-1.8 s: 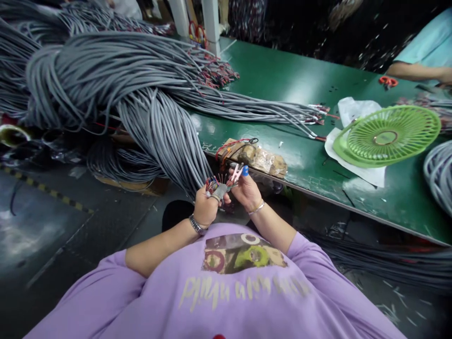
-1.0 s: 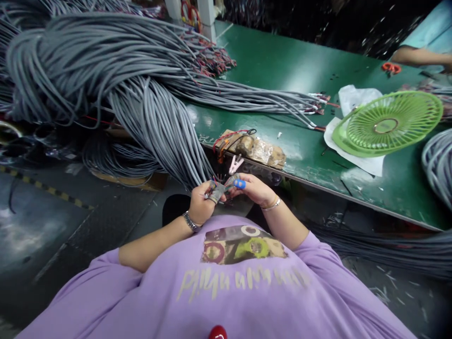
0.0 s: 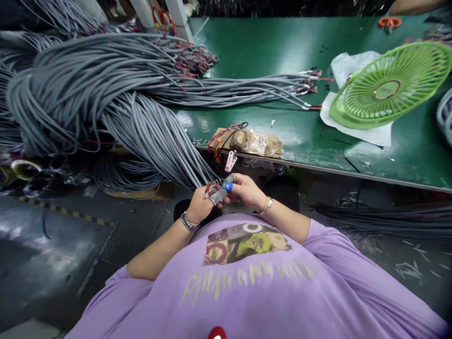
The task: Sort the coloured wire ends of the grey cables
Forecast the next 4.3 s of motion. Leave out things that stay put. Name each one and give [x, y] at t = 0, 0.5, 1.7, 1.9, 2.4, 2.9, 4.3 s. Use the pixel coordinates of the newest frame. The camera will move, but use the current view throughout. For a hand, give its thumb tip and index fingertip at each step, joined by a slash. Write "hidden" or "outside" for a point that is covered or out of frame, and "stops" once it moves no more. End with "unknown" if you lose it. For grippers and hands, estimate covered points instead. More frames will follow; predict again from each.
bundle of grey cables with coloured wire ends: [160, 143] [156, 138] [156, 143] [155, 142] [153, 139] [153, 136] [159, 134]
left hand: [228, 195]/[225, 197] [221, 185]/[220, 193] [220, 189]/[219, 193] [215, 184]/[216, 191] [216, 182]/[215, 189] [216, 180]/[214, 187] [227, 175]/[226, 181]
right hand: [224, 185]/[227, 186] [224, 182]/[227, 183] [220, 184]/[226, 186] [221, 184]/[226, 185] [222, 182]/[227, 185] [225, 181]/[226, 177] [237, 154]/[235, 167]

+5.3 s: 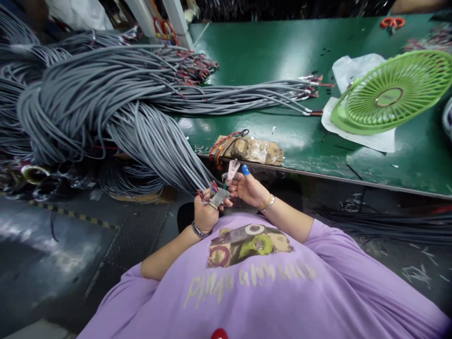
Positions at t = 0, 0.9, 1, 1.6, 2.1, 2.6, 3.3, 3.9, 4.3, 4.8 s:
bundle of grey cables with coloured wire ends: [160, 148] [160, 150] [160, 149] [161, 149] [160, 147] [161, 146] [161, 150] [155, 162] [150, 173] [160, 156]
left hand: [223, 191]/[225, 196] [227, 188]/[227, 192] [226, 189]/[227, 192] [223, 190]/[221, 200] [228, 186]/[225, 194] [228, 187]/[224, 196] [227, 195]/[226, 186] [231, 207]/[228, 184] [174, 221]/[186, 211] [225, 209]/[230, 202]
right hand: [242, 162]/[228, 178] [234, 158]/[229, 168] [235, 158]/[228, 168] [232, 162]/[227, 168] [240, 157]/[226, 167] [237, 154]/[228, 167] [247, 165]/[240, 174] [219, 202]/[218, 201] [248, 192]/[252, 188] [244, 199]/[247, 195]

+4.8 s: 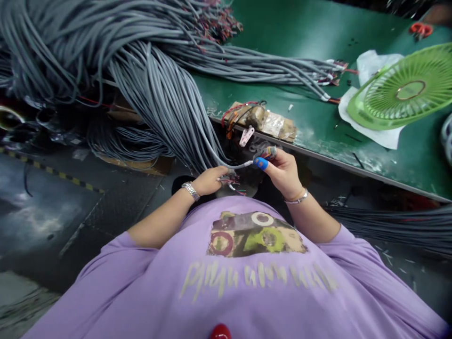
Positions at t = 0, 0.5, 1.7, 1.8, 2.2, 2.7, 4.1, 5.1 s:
bundle of grey cables with coloured wire ends: [169, 109] [170, 114] [169, 101] [168, 101] [168, 98] [170, 97] [178, 92] [178, 92]
left hand: [227, 180]/[232, 176] [220, 174]/[222, 178] [236, 172]/[232, 172] [232, 168]/[228, 169] [231, 163]/[225, 166] [230, 161]/[223, 166] [241, 159]/[234, 165] [240, 156]/[234, 162]
right hand: [256, 162]/[257, 161] [252, 164]/[254, 168] [228, 159]/[232, 162] [229, 158]/[232, 163] [228, 157]/[234, 159] [230, 162]/[237, 166] [253, 125]/[240, 136] [253, 123]/[239, 136]

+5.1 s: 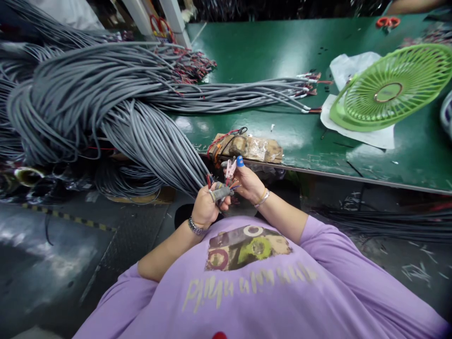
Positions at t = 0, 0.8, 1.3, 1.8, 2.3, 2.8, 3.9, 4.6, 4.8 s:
left hand: [229, 189]/[225, 194] [229, 190]/[225, 196] [229, 186]/[225, 192] [229, 190]/[225, 196] [226, 187]/[223, 194] [227, 187]/[224, 193] [227, 185]/[225, 189] [227, 197]/[225, 200] [229, 199]/[226, 202]
right hand: [237, 152]/[226, 166] [234, 158]/[228, 168] [235, 157]/[228, 167] [240, 154]/[228, 168] [238, 155]/[227, 168] [238, 151]/[228, 165] [235, 155]/[228, 167] [233, 184]/[232, 190] [229, 190]/[233, 191]

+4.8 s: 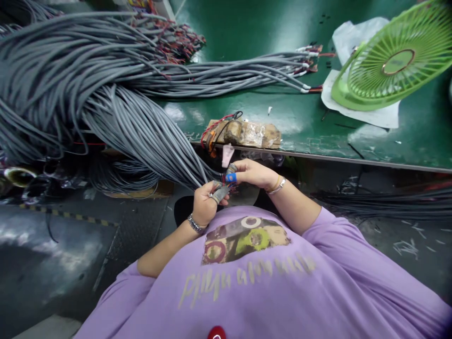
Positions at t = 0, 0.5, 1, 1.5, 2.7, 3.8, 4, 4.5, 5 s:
left hand: [227, 188]/[224, 192] [229, 189]/[227, 193] [226, 186]/[225, 189] [218, 180]/[218, 184] [225, 174]/[224, 182] [224, 174]/[222, 179] [223, 172]/[222, 177] [224, 174]/[223, 179] [223, 176]/[222, 180]
right hand: [225, 180]/[231, 180] [225, 178]/[228, 181] [224, 182]/[229, 181] [219, 178]/[226, 179] [233, 139]/[221, 154] [234, 141]/[222, 158] [235, 140]/[218, 154] [234, 140]/[217, 154] [235, 141]/[222, 156]

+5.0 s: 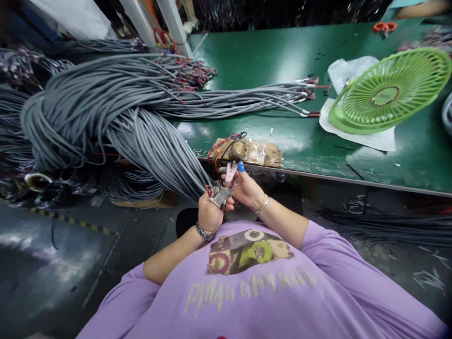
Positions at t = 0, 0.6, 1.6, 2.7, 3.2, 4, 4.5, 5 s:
left hand: [227, 190]/[225, 195] [224, 189]/[223, 192] [224, 196]/[223, 198] [225, 201]/[224, 204] [220, 194]/[220, 198] [232, 190]/[230, 197] [226, 191]/[225, 193] [227, 187]/[227, 190]
right hand: [239, 158]/[226, 172] [235, 164]/[232, 175] [235, 180]/[229, 189] [223, 196]/[226, 196] [238, 173]/[236, 183] [237, 158]/[226, 170] [231, 169]/[228, 176] [233, 163]/[230, 173]

